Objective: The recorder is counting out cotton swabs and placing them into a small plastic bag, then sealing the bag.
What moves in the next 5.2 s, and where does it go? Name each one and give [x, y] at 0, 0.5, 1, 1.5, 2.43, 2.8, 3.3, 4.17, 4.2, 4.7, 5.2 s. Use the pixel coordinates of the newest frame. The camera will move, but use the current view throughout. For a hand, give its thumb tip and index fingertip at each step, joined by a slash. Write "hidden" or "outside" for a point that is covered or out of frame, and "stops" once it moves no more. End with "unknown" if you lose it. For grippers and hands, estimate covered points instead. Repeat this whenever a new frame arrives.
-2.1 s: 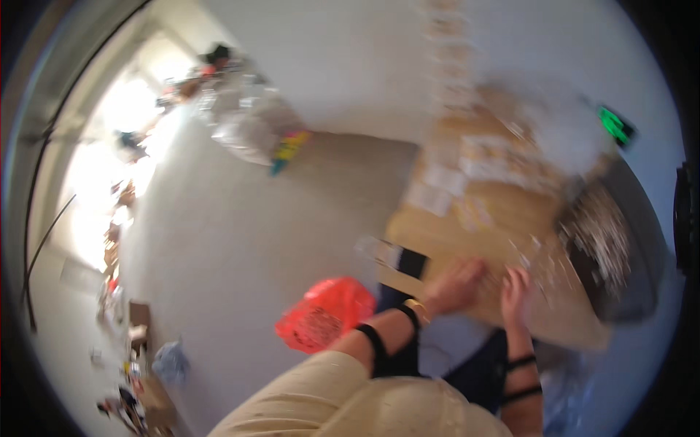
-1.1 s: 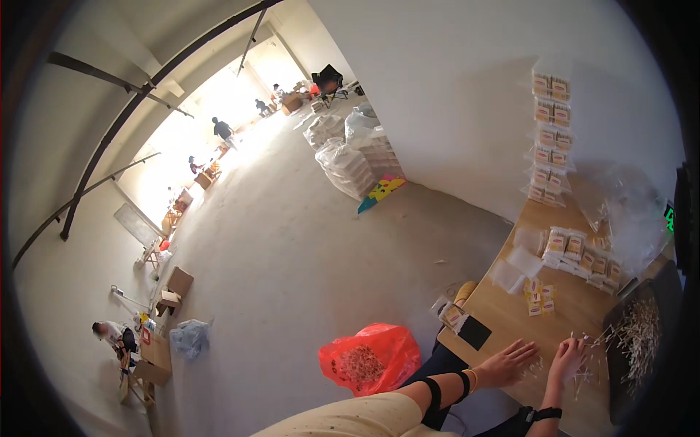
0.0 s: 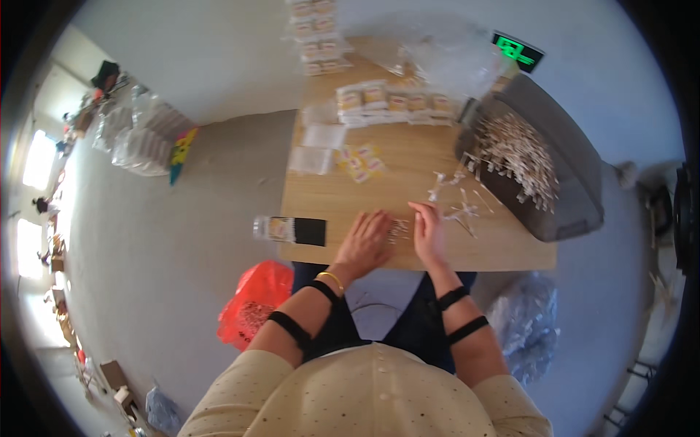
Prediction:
bunch of wooden cotton swabs: [398, 231] [387, 235] [394, 230] [401, 226] [379, 226] stops
left hand: [390, 251]/[387, 218] [387, 253]/[384, 216] [390, 240]/[391, 212] [409, 248]/[396, 211] [378, 254]/[365, 215] stops
right hand: [415, 215]/[409, 206] [396, 211]/[393, 196] [386, 212]/[386, 200] [419, 216]/[418, 201] [411, 248]/[413, 233] [384, 260]/[383, 240] [381, 252]/[380, 236] [383, 240]/[380, 232] [383, 239]/[381, 231] [383, 228]/[381, 223] [381, 228]/[381, 224]

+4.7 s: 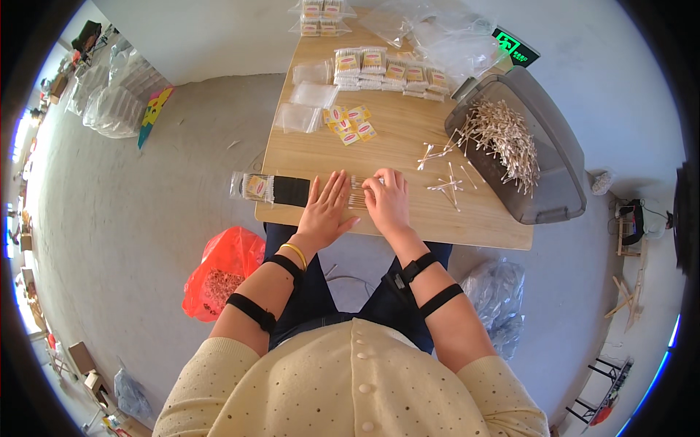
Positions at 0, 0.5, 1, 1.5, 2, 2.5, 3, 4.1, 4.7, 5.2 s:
bunch of wooden cotton swabs: [360, 191] [359, 192] [360, 192] [361, 195] [359, 197] [364, 199] [367, 197] [359, 197] [352, 195] [289, 193]
left hand: [357, 219]/[348, 178] [358, 219]/[348, 178] [359, 219]/[348, 179] [359, 220]/[343, 175] [365, 216]/[345, 176] [369, 220]/[360, 181] [369, 223]/[369, 183] [360, 213]/[341, 176] [288, 178]/[262, 156] [245, 171]/[251, 187]
right hand: [368, 193]/[366, 187] [366, 192]/[367, 188] [369, 185]/[369, 181] [372, 191]/[370, 180] [358, 212]/[377, 178] [359, 215]/[381, 178] [375, 223]/[401, 189] [359, 212]/[378, 177] [344, 209]/[360, 178] [291, 206]/[302, 172]

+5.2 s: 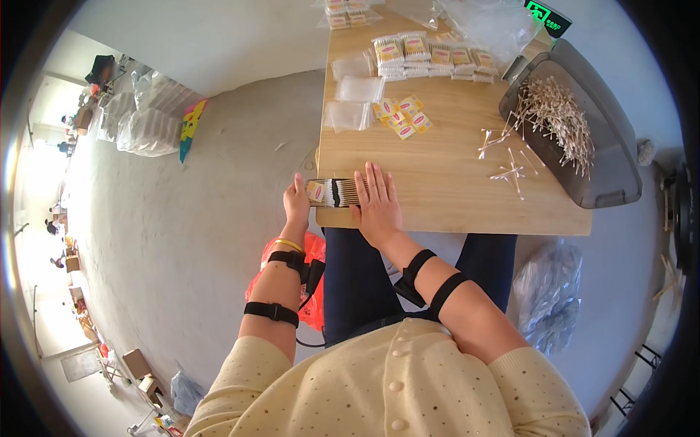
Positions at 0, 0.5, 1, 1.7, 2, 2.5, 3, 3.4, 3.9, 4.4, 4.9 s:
bunch of wooden cotton swabs: [350, 192] [337, 191] [339, 191] [333, 191] hidden hidden hidden hidden hidden hidden hidden
bunch of wooden cotton swabs: [511, 173] [511, 173] [511, 173] [511, 173] [511, 173] [511, 173] [504, 172] [466, 185] [477, 182] stops
left hand: [300, 173]/[307, 188] [299, 171]/[312, 186] [298, 171]/[301, 190] [303, 173]/[310, 182] [292, 179]/[296, 194] [301, 189]/[303, 205] [456, 228]/[462, 195] [453, 228]/[456, 190] [462, 201]/[465, 170] [469, 202]/[467, 160] [464, 209]/[464, 171]
right hand: [354, 205]/[361, 170] [333, 210]/[342, 173] [335, 218]/[352, 175] [330, 214]/[340, 175] [363, 214]/[365, 179] [498, 194]/[504, 183] [497, 179]/[510, 158] [469, 188]/[470, 179] [481, 172]/[482, 163] [469, 166]/[470, 158] [493, 161]/[496, 153]

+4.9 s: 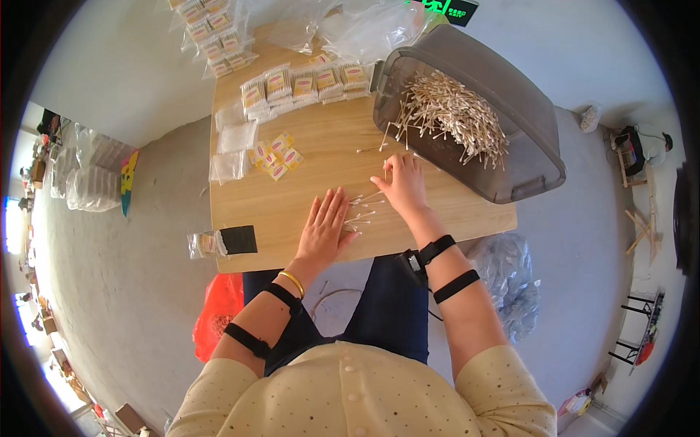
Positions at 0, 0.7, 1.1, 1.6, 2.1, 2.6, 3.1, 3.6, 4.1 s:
bunch of wooden cotton swabs: [359, 212] [346, 224] [344, 216] [355, 205] [354, 203] [353, 210] [335, 215] [344, 211] [342, 212]
left hand: [357, 233]/[347, 195] [356, 230]/[348, 191] [337, 231]/[336, 200] [361, 226]/[345, 186] [365, 233]/[344, 190] [353, 234]/[334, 191] [347, 229]/[320, 192] [346, 230]/[326, 189] [329, 232]/[314, 197]
right hand: [385, 176]/[386, 167] [353, 195]/[347, 184] [380, 202]/[373, 190] [377, 202]/[372, 188] unknown

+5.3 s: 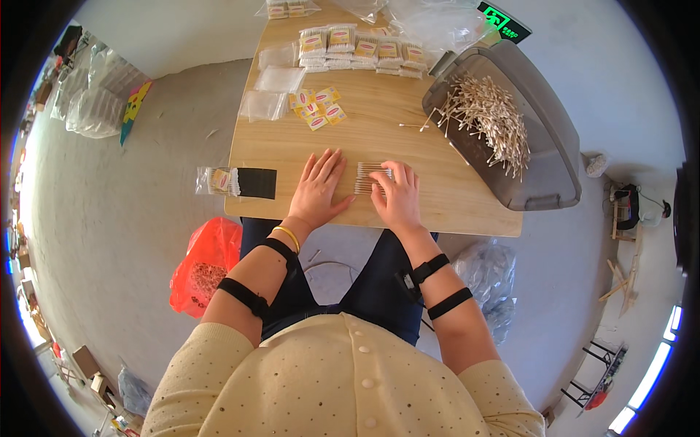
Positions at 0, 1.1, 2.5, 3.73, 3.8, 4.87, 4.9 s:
right hand: [376, 188]/[373, 178] [380, 174]/[376, 169] [361, 197]/[379, 164] unknown

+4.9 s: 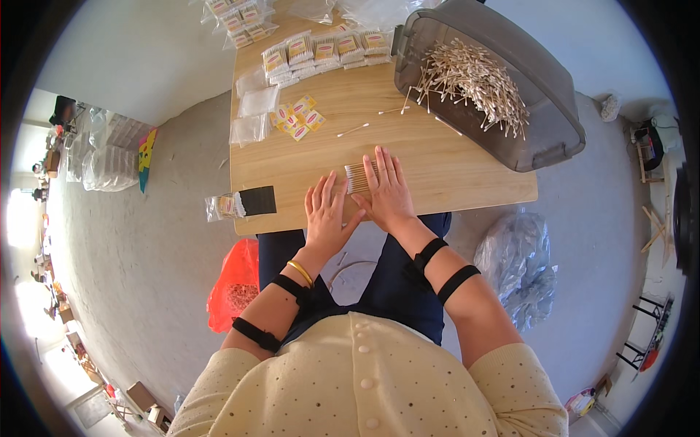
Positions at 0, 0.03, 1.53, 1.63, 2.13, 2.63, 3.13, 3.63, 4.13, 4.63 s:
small clear plastic bag with yellow label: [224, 206] [224, 206] [224, 206] [224, 206] [228, 207] [242, 206] stops
bunch of wooden cotton swabs: [359, 177] [359, 177] [358, 178] [359, 179] [306, 194] [262, 201] [252, 202] [249, 202] [261, 199] [260, 201]
left hand: [364, 212]/[344, 180] [364, 212]/[345, 180] [355, 197]/[342, 169] [354, 196]/[340, 168] [222, 203]/[212, 198] [222, 189]/[236, 202] [219, 189]/[237, 197] [219, 189]/[235, 204] stops

